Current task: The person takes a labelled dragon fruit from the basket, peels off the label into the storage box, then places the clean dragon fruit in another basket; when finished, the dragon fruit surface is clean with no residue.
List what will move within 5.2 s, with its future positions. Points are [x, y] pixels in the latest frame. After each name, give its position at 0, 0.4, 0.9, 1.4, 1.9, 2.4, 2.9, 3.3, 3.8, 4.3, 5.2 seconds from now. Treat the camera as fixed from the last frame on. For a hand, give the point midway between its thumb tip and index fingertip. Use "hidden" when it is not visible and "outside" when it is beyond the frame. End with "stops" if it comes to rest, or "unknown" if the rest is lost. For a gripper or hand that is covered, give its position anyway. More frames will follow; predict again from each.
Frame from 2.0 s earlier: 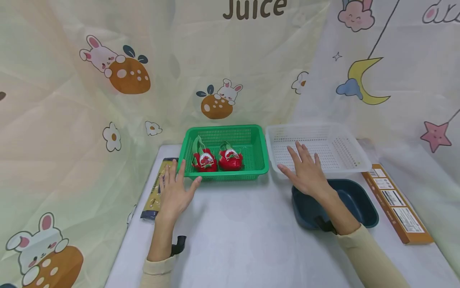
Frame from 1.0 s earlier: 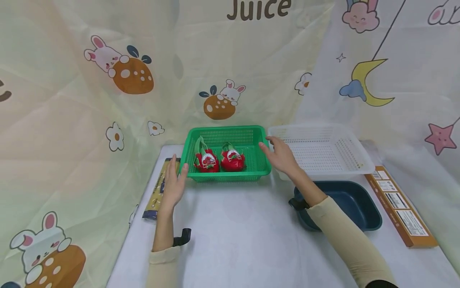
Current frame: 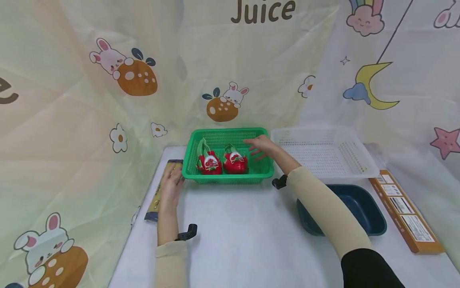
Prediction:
right hand: [248, 142] [242, 149] [239, 153] [236, 155] [235, 156] [240, 154] [244, 156] [235, 154] [236, 154] [239, 145] [243, 147]

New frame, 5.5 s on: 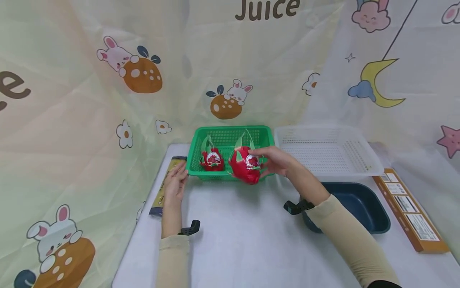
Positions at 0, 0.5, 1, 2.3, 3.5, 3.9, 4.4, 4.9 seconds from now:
red dragon fruit: [244, 166] [251, 187] [254, 208] [253, 215] stops
red and white fruit label: [252, 162] [259, 187] [261, 210] [255, 215] [254, 206] [253, 206] [254, 207] [255, 210]
left hand: [185, 166] [185, 167] [185, 166] [185, 167] [223, 181] [245, 187] stops
right hand: [250, 154] [258, 176] [260, 198] [258, 203] [271, 194] [267, 196] [265, 198] [264, 203]

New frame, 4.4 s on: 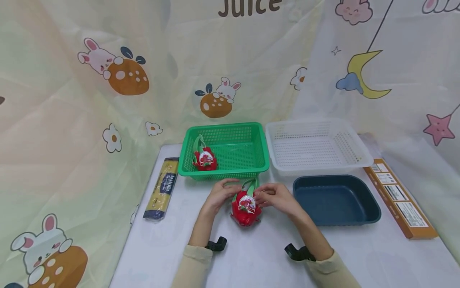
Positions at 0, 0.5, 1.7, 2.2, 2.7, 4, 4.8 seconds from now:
red and white fruit label: [247, 205] [248, 208] [248, 211] [248, 210] [249, 210] [250, 207] [265, 193]
right hand: [258, 195] [257, 200] [254, 205] [254, 204] [255, 203] [255, 201] [271, 188]

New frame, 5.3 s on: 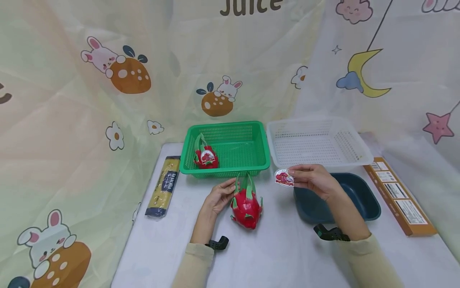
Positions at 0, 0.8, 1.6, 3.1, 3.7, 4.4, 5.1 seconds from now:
red and white fruit label: [284, 178] [308, 179] [311, 197] stops
right hand: [292, 172] [315, 172] [318, 190] [313, 173] [283, 180] [261, 197] [258, 201]

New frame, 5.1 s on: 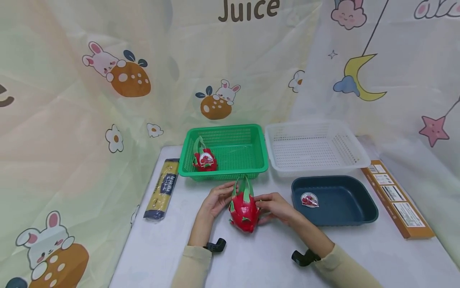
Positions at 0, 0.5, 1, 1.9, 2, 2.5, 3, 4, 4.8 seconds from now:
red dragon fruit: [244, 212] [249, 213] [261, 210] [290, 172] [293, 168] [298, 156] [298, 149] [288, 153] [283, 156]
left hand: [236, 186] [235, 186] [238, 182] [260, 177] [263, 177] [278, 171] stops
right hand: [255, 203] [261, 204] [273, 201] [305, 163] [307, 159] [311, 147] [308, 141] [297, 146] [297, 140]

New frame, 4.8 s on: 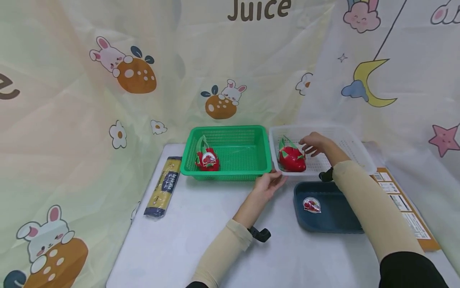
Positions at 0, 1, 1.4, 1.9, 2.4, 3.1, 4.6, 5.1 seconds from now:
red dragon fruit: [208, 160] [208, 160] [208, 160] [208, 160] [208, 160] [208, 160] [226, 156] [242, 176]
left hand: [281, 171] [235, 182] [198, 178] [185, 172] stops
right hand: [302, 143] [261, 137] [237, 145] [217, 151] [215, 149] [215, 151] [238, 143] [255, 164]

